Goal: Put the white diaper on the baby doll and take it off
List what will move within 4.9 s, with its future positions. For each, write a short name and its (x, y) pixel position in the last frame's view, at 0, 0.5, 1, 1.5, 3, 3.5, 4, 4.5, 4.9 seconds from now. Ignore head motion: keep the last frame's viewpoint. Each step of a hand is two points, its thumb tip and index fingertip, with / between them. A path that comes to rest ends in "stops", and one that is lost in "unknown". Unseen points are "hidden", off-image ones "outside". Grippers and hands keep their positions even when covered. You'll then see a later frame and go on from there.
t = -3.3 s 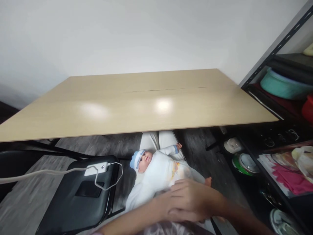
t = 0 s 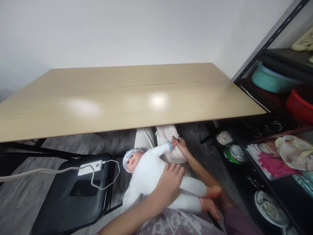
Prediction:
baby doll in white outfit: (156, 175) (155, 175) (156, 175) (153, 179) (156, 104) (153, 86) (152, 81) (152, 79) (151, 76)
white diaper: (170, 145) (170, 144) (166, 139) stops
left hand: (181, 186)/(182, 174) (181, 184)/(181, 173) (180, 184)/(181, 173) (130, 197)/(122, 196) (138, 102)/(133, 99) (137, 85)/(133, 83) (136, 83)/(131, 78) (132, 84)/(128, 81) (131, 83)/(129, 80)
right hand: (172, 137)/(174, 141) (171, 140)/(179, 134) (164, 154)/(159, 142) (154, 157)/(149, 151) (173, 100)/(173, 97) (169, 86)/(169, 81) (168, 81)/(170, 75) (171, 82)/(172, 78) (170, 83)/(170, 76)

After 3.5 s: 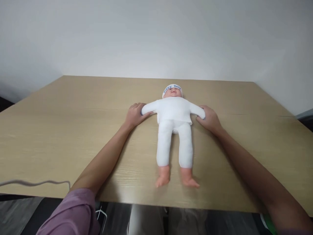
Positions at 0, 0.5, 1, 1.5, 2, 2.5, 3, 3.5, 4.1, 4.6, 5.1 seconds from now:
baby doll in white outfit: (174, 116) (173, 105) stops
white diaper: (187, 221) (187, 221) (187, 221) (187, 221) (187, 221) outside outside outside outside (175, 196) (173, 199)
left hand: (152, 112)/(147, 107) (151, 106)/(146, 98) (146, 108)/(142, 102) (144, 113)/(143, 106) outside (197, 229)/(192, 219) outside outside/(183, 220) outside/(184, 215) (152, 214)/(152, 209) (165, 148)/(186, 144)
right hand: (197, 117)/(197, 109) (195, 108)/(198, 99) (199, 110)/(200, 103) (201, 117)/(202, 106) outside/(206, 228) (201, 226)/(199, 219) outside outside/(196, 228) (190, 219)/(188, 201) (176, 190)/(168, 169) (167, 192)/(167, 169)

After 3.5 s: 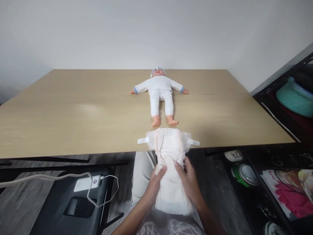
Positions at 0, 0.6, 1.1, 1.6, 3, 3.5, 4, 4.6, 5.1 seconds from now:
baby doll in white outfit: (160, 87) (160, 87) (160, 87) (160, 87) (159, 87) (158, 81) (159, 86) (158, 86) (158, 83)
white diaper: (171, 167) (171, 163) (163, 147) (161, 148) hidden (160, 110) stops
left hand: (167, 165)/(168, 160) (167, 162)/(169, 157) (147, 152)/(147, 151) (154, 119)/(169, 114) (166, 73)/(164, 69) (171, 89)/(169, 83) (151, 114)/(154, 105) (147, 118)/(153, 112) (144, 114)/(152, 114)
right hand: (175, 163)/(175, 160) (170, 149)/(168, 141) (163, 143)/(157, 131) (157, 144)/(156, 131) unknown

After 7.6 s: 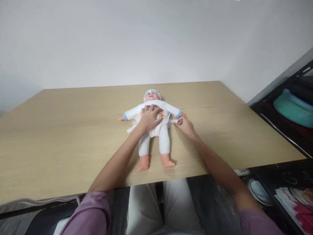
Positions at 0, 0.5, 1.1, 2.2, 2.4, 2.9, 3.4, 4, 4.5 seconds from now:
white diaper: (157, 127) (156, 129) (155, 129) (152, 130) (152, 129) (152, 127) (151, 126) (154, 125) (153, 123)
left hand: (162, 117)/(163, 111) (167, 122)/(163, 111) (164, 122)/(162, 109) (135, 126)/(130, 129) (132, 118)/(126, 126) (141, 109)/(143, 111) (139, 113)/(138, 114) (154, 136)/(147, 137) (150, 133)/(147, 136)
right hand: (174, 123)/(178, 123) (176, 118)/(179, 123) (162, 115)/(164, 117) (142, 119)/(143, 118) (143, 120)/(144, 118) (146, 113)/(143, 106) (154, 112)/(147, 108) (161, 134)/(163, 136) (156, 138)/(156, 134)

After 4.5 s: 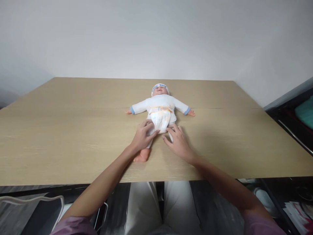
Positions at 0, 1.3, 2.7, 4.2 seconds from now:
left hand: (158, 130)/(155, 132) (157, 125)/(157, 128) (156, 123)/(157, 129) (162, 133)/(160, 127)
right hand: (164, 136)/(164, 132) (166, 126)/(169, 132) (166, 125)/(167, 129) (164, 130)/(166, 130)

